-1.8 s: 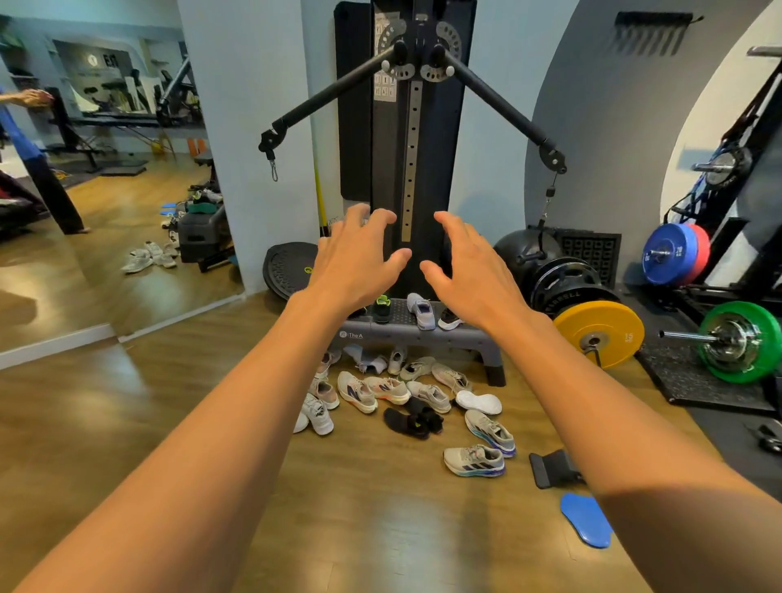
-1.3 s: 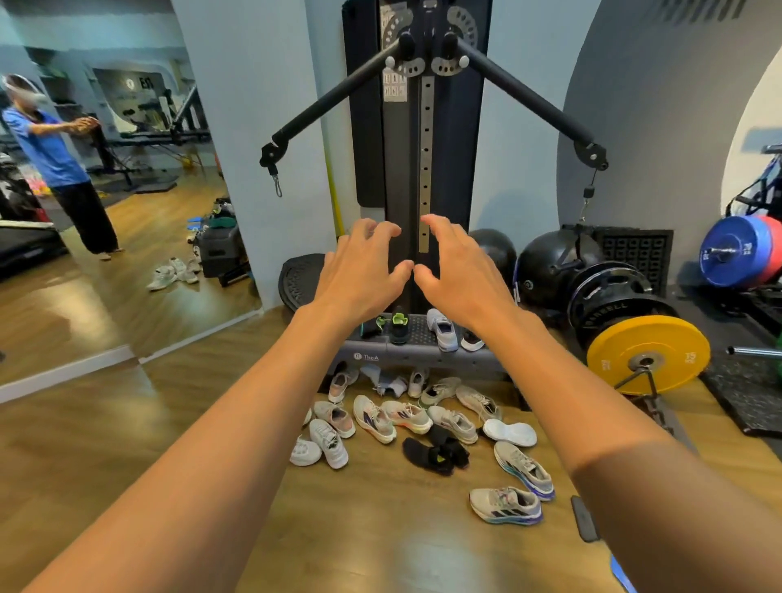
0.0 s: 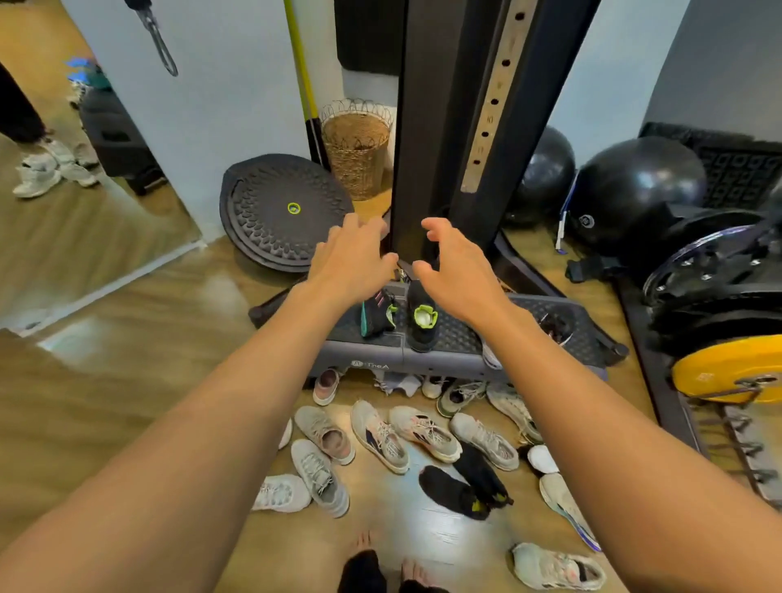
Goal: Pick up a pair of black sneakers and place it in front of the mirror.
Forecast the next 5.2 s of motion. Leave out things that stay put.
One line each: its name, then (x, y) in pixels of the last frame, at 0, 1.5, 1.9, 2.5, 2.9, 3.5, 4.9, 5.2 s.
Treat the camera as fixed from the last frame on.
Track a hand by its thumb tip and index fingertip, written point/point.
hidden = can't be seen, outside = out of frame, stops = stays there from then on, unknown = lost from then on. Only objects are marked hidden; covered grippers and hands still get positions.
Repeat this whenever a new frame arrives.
black sneaker with lime collar: (378, 314) (341, 297) (346, 298) (372, 313) (385, 325) (535, 334) hidden hidden
black sneaker with lime collar: (423, 317) (407, 312) (404, 317) (400, 311) (417, 324) (596, 365) hidden hidden
left hand: (392, 254)/(383, 230) (347, 317)/(343, 322) (335, 311)/(336, 309) (379, 335)/(373, 332) (399, 305)/(388, 298) (603, 299)/(591, 292) unknown
right hand: (416, 261)/(424, 217) (395, 332)/(398, 334) (393, 340)/(398, 339) (391, 330)/(396, 331) (413, 306)/(421, 306) (610, 312)/(634, 320) unknown

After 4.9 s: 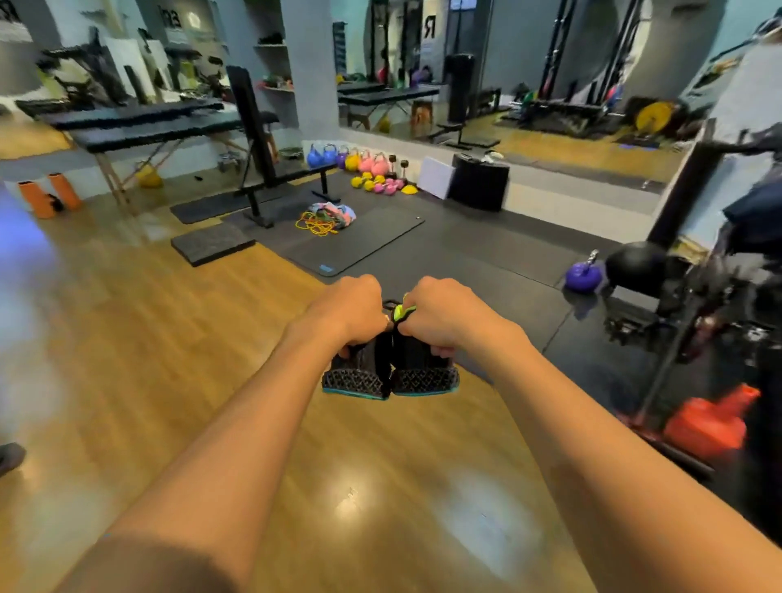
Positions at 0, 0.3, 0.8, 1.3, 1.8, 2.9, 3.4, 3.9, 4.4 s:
black sneaker with lime collar: (359, 367) (431, 271) (461, 198) (484, 179) (485, 155) (507, 147) (517, 151) (508, 190) (502, 213)
black sneaker with lime collar: (423, 366) (479, 263) (495, 186) (509, 168) (506, 147) (522, 137) (529, 146) (521, 187) (512, 213)
left hand: (390, 314)/(372, 317) (457, 239)/(441, 233) (480, 172)/(467, 175) (500, 153)/(492, 153) (498, 135)/(490, 136) (514, 129)/(515, 127) (517, 139)/(519, 136) (507, 178)/(509, 178) (500, 206)/(503, 206)
right hand: (416, 315)/(419, 321) (470, 241)/(475, 248) (494, 173)/(492, 174) (509, 152)/(510, 157) (506, 136)/(507, 140) (522, 128)/(523, 127) (527, 139)/(529, 139) (520, 179)/(520, 177) (509, 210)/(510, 208)

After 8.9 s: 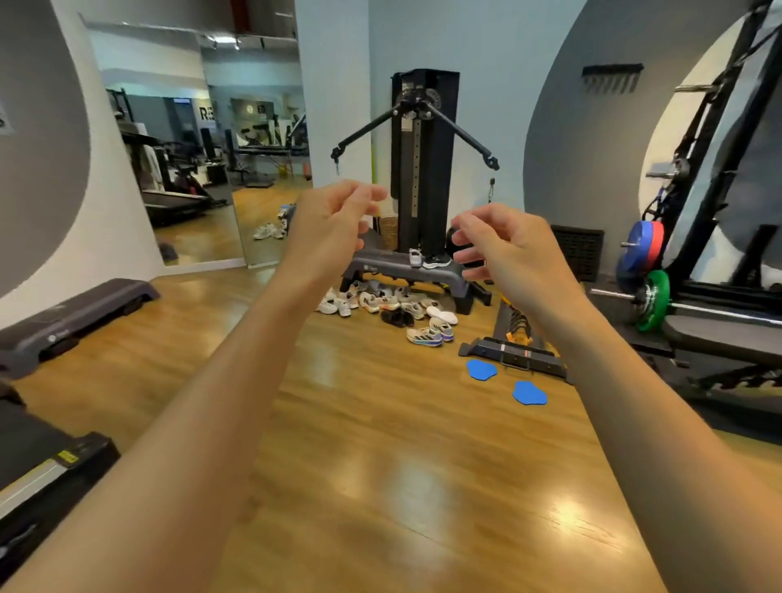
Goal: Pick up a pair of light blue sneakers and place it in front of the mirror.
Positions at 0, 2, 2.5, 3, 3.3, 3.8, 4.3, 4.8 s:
light blue sneaker with orange sole: (415, 258) (415, 258) (415, 258) (415, 258) (415, 258) (415, 258) (416, 255) (393, 258)

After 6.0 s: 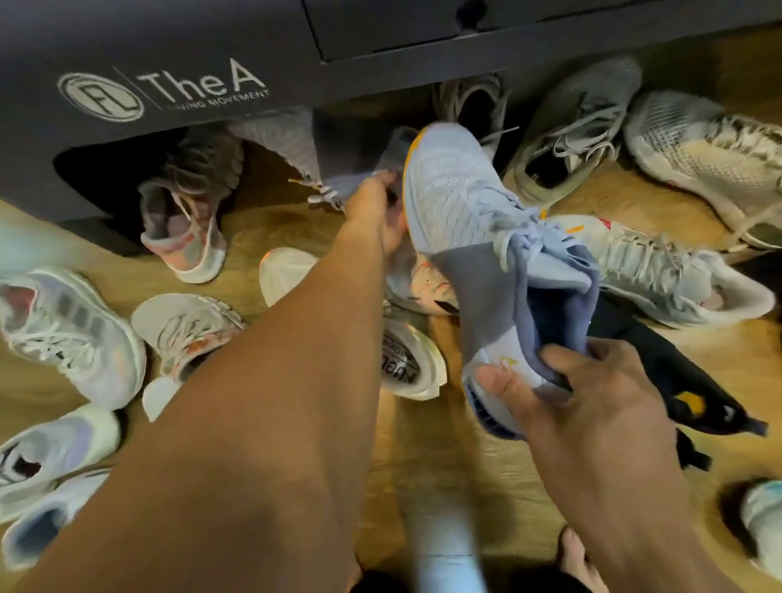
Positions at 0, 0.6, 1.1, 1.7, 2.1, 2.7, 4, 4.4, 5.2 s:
light blue sneaker with orange sole: (501, 275) (560, 398) hidden hidden hidden hidden hidden hidden hidden
light blue sneaker with orange sole: (330, 153) (336, 177) hidden hidden hidden hidden hidden hidden hidden
left hand: (396, 179)/(407, 177) (328, 255)/(322, 231) unknown
right hand: (484, 370)/(513, 377) (534, 533)/(593, 591) unknown

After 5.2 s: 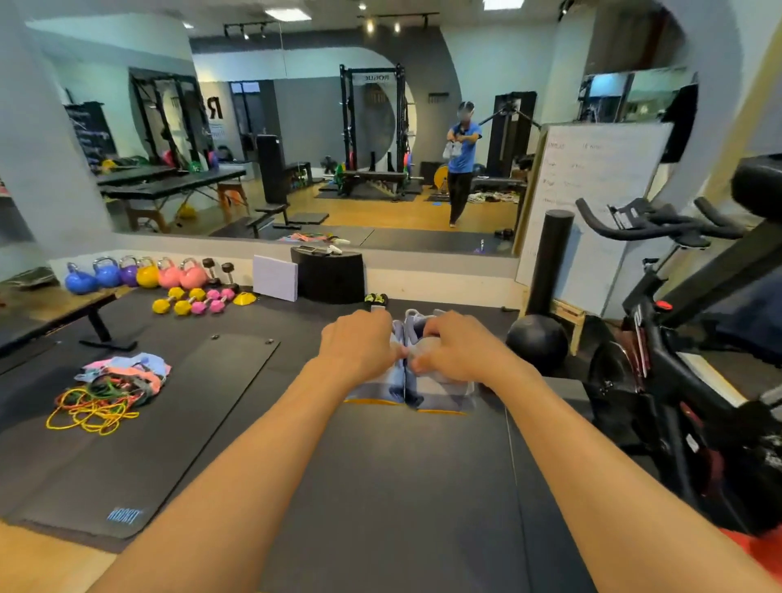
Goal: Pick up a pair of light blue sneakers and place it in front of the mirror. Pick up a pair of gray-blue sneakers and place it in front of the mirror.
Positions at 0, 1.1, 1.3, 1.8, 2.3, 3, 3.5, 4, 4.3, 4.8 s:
light blue sneaker with orange sole: (436, 373) (406, 232) (403, 227) (401, 231) (409, 251) (403, 298) (403, 301) (400, 279) stops
light blue sneaker with orange sole: (380, 377) (389, 238) (387, 234) (387, 234) (396, 256) (392, 300) (393, 303) (391, 285) stops
left hand: (409, 346)/(389, 325) (399, 228)/(394, 226) (393, 228)/(392, 225) (388, 230)/(391, 228) (394, 259)/(395, 257) (392, 306)/(392, 303) (390, 309)/(391, 309) (395, 272)/(395, 273) (381, 219)/(383, 217) (363, 149)/(362, 146)
right hand: (408, 367)/(424, 357) (399, 232)/(402, 227) (398, 228)/(398, 222) (400, 230)/(400, 230) (406, 258)/(407, 255) (403, 306)/(403, 303) (403, 310)/(401, 309) (395, 273)/(394, 273) (386, 219)/(384, 216) (368, 151)/(363, 147)

